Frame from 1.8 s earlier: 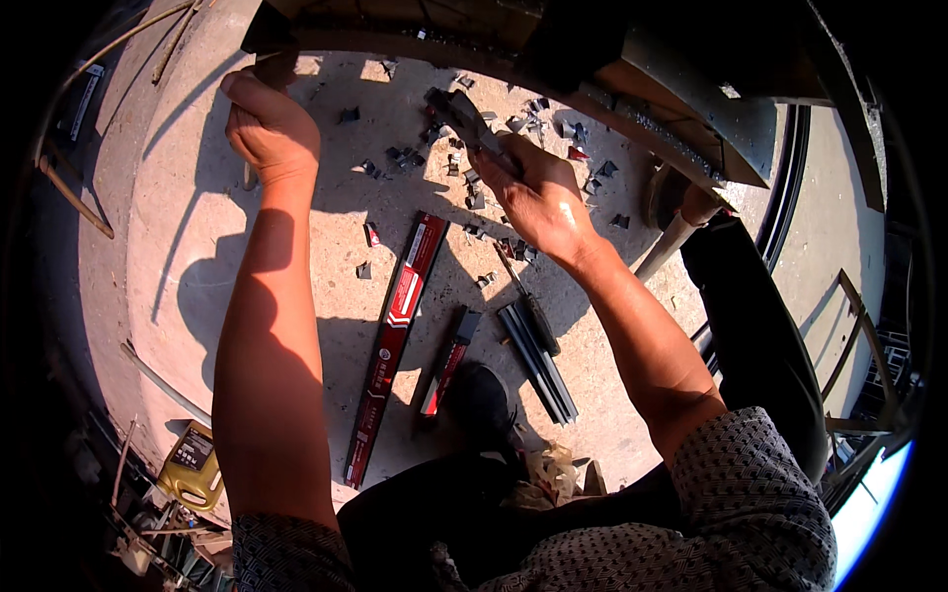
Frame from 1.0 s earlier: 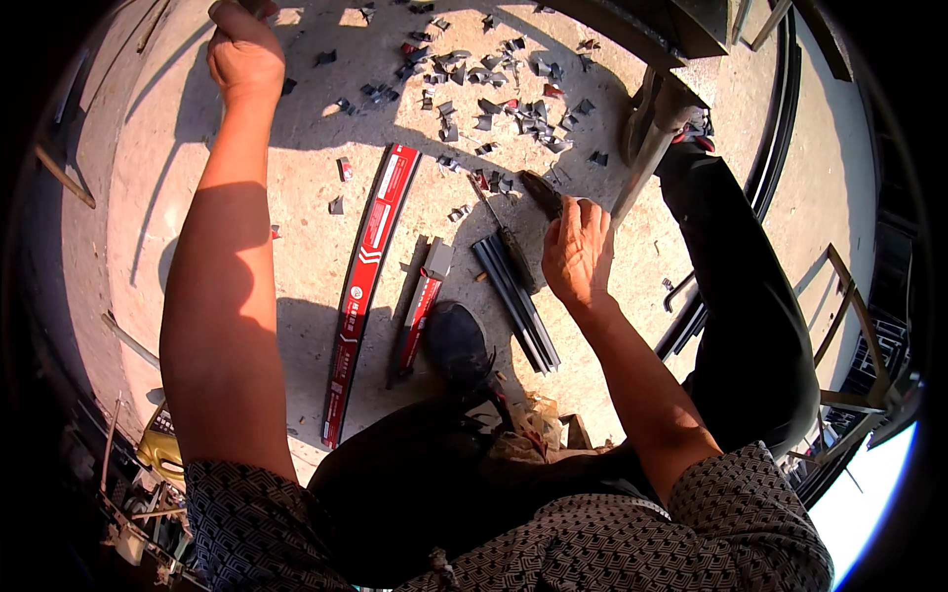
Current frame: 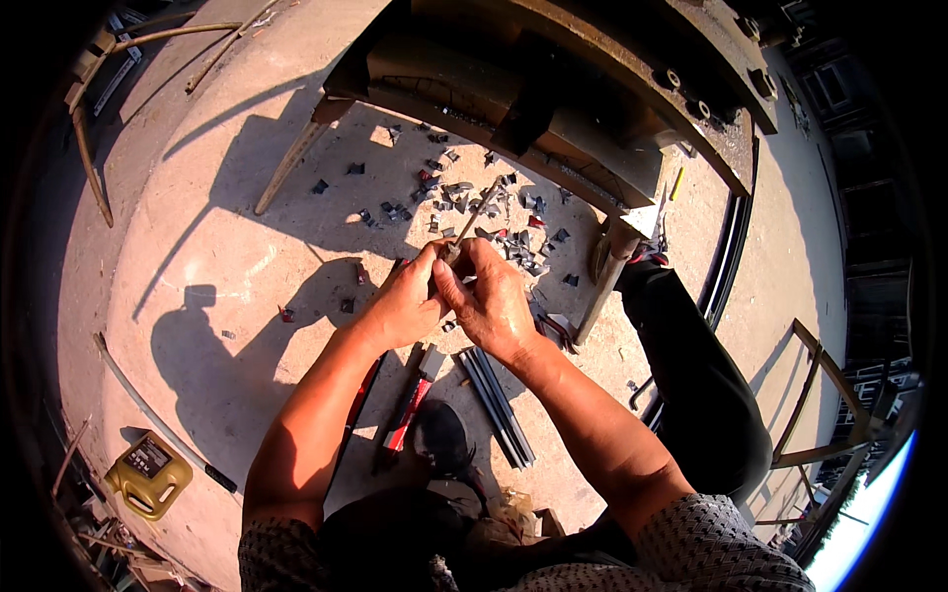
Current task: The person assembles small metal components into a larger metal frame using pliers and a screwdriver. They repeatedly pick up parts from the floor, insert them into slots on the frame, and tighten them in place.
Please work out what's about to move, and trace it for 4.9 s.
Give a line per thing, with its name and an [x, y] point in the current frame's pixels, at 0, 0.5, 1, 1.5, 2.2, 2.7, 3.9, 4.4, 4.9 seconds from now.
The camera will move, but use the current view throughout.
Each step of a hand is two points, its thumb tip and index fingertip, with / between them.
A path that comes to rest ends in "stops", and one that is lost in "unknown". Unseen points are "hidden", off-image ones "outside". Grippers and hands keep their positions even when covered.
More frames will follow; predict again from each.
wooden-handled screwdriver: [458, 243] [420, 225] [413, 178] [424, 183] [429, 146] hidden hidden hidden hidden
left hand: [453, 290]/[461, 246] [432, 247]/[430, 249] [434, 180]/[426, 195] [444, 178]/[432, 195] [450, 140]/[442, 152] [459, 125]/[456, 122] [458, 128]/[455, 125] [442, 133]/[441, 128] [428, 133]/[429, 125]
right hand: [445, 271]/[461, 259] [601, 272]/[632, 241] [597, 241]/[596, 253] stops

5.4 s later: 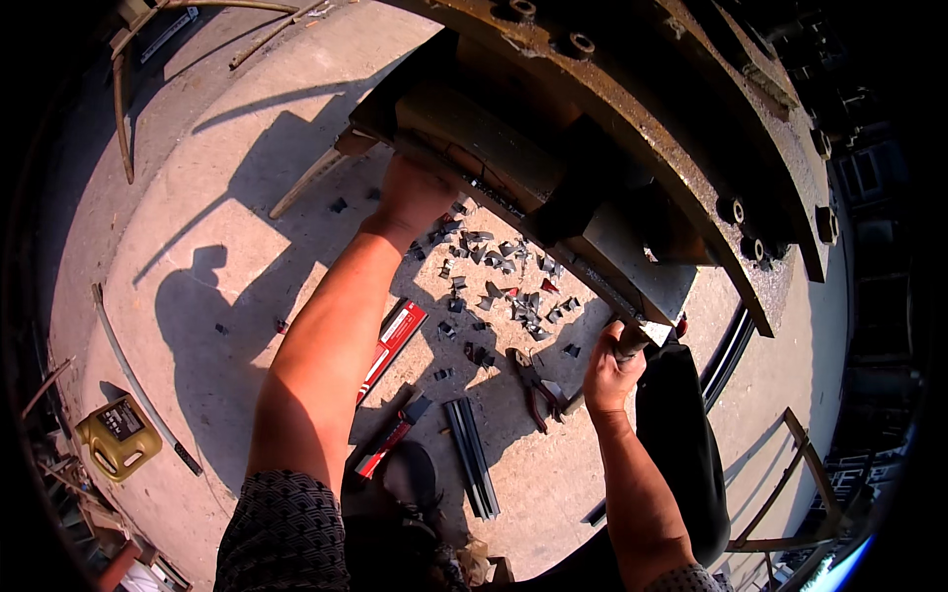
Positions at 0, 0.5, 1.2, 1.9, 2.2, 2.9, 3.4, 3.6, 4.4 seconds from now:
left hand: [466, 172]/[459, 142] [464, 178]/[452, 190] [453, 168]/[443, 173] [458, 175]/[467, 160] [489, 180]/[495, 169] [467, 176]/[466, 176] [472, 180]/[463, 183] [462, 171]/[457, 170] [490, 190]/[494, 186]

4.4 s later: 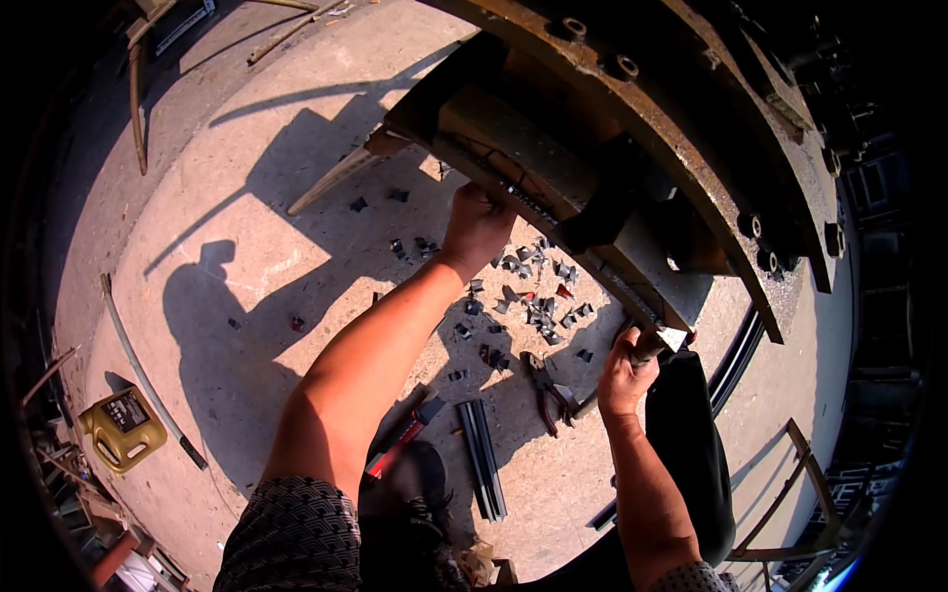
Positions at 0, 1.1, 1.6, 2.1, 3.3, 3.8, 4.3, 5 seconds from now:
red-handled pliers: [547, 391] [547, 391] [547, 391] [547, 391] [542, 382] [531, 323] [487, 220] [477, 198]
wooden-handled screwdriver: hidden [471, 180] [474, 205] [445, 211] [357, 313] [353, 319] hidden hidden
left hand: [511, 195]/[515, 191] [492, 185]/[477, 186] [494, 203]/[474, 211] [469, 213]/[443, 228] [351, 312]/[338, 298] [448, 330]/[435, 300] [465, 253]/[458, 225] [455, 212]/[447, 205]
right hand: [626, 333]/[619, 342] [626, 338]/[620, 345] [626, 338]/[621, 341] [624, 337]/[619, 344] [540, 415]/[549, 393] [518, 352]/[526, 365] [477, 255]/[483, 269] [476, 220]/[489, 244]

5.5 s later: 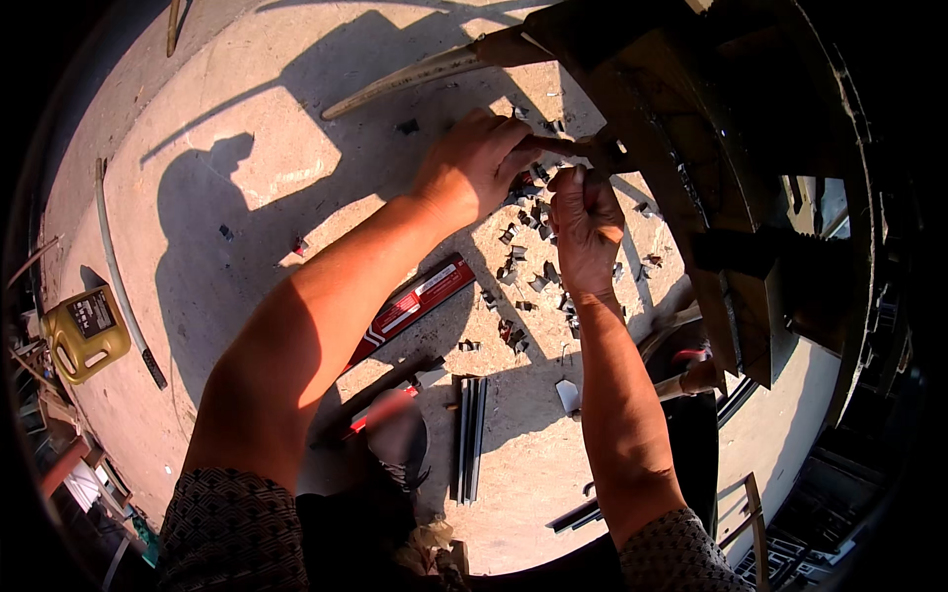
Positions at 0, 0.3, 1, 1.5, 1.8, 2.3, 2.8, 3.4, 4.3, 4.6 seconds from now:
red-handled pliers: [584, 152] [589, 136] [598, 133] [594, 139] [569, 138] hidden hidden hidden hidden hidden
left hand: [530, 150]/[522, 138] [532, 136]/[523, 126] [534, 135]/[527, 124] [544, 135]/[538, 128] [545, 136]/[544, 127] [554, 128]/[552, 122] [543, 124]/[552, 113] [556, 151]/[563, 142] [562, 164]/[574, 159] [556, 146]/[562, 137]
right hand: [568, 173]/[559, 196] [571, 156]/[559, 181] [581, 151]/[570, 184] [582, 157]/[573, 180] [577, 166]/[577, 152] [576, 176]/[596, 146] [564, 176]/[585, 154] [574, 178]/[606, 156] [556, 178]/[584, 165] [571, 174]/[590, 153]

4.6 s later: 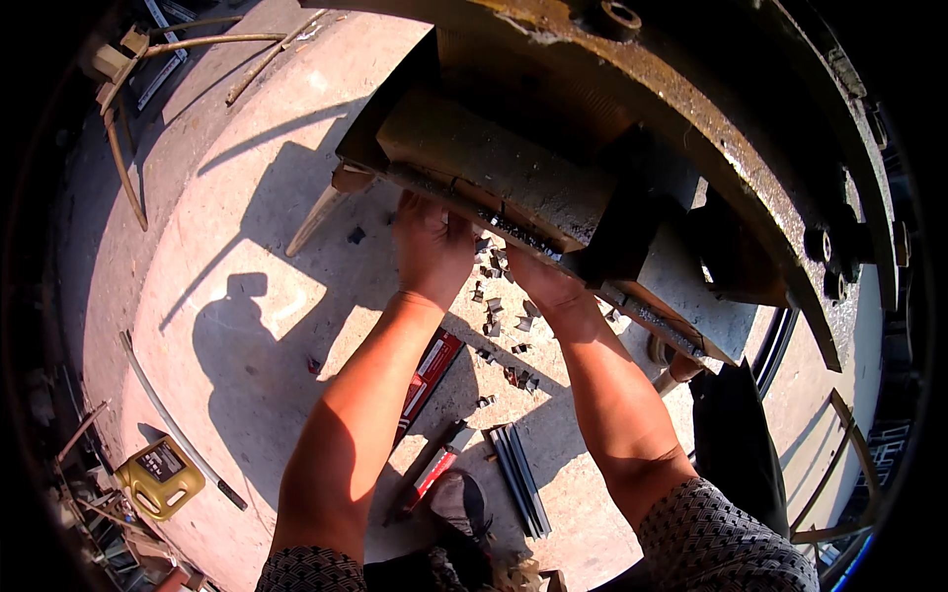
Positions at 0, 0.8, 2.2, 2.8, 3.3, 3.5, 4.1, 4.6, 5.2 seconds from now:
red-handled pliers: hidden hidden hidden hidden hidden hidden [456, 197] [436, 194] [452, 196]
left hand: [466, 205]/[466, 195] [320, 156]/[356, 170] [316, 160]/[355, 167] [314, 161]/[354, 168] [324, 153]/[366, 159] [312, 157]/[358, 181] [319, 160]/[359, 168] [314, 161]/[358, 173] [311, 162]/[354, 179]
right hand: [502, 215]/[513, 185] [492, 219]/[497, 193] [490, 222]/[499, 180] [520, 245]/[523, 214] [510, 224]/[532, 218] [492, 213]/[494, 191] [505, 209]/[472, 188] [488, 216]/[474, 182] [538, 227]/[522, 185]

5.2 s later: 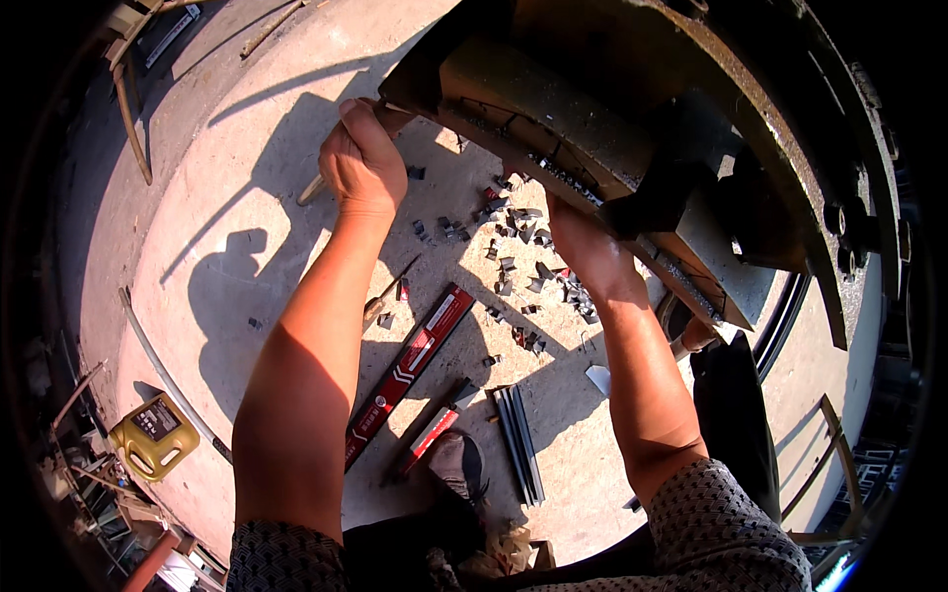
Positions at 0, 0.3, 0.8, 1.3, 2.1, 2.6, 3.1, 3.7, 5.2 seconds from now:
red-handled pliers: [489, 148] [497, 149] [551, 301] [572, 411] [577, 417] stops
wooden-handled screwdriver: [379, 300] [379, 300] [379, 300] [378, 300] [396, 275] [411, 253] stops
left hand: [351, 98]/[389, 122] [360, 98]/[391, 120] [374, 73]/[410, 91] [374, 304]/[350, 283] [382, 313]/[372, 296] [394, 295]/[379, 272] [403, 284]/[381, 263] [402, 282]/[374, 264] [392, 276]/[363, 270]
right hand: [569, 190]/[557, 148] [551, 168]/[525, 129] [552, 328]/[549, 332] [580, 428]/[585, 431] [660, 345]/[684, 318] [676, 308]/[667, 333] [681, 311]/[666, 337] stops

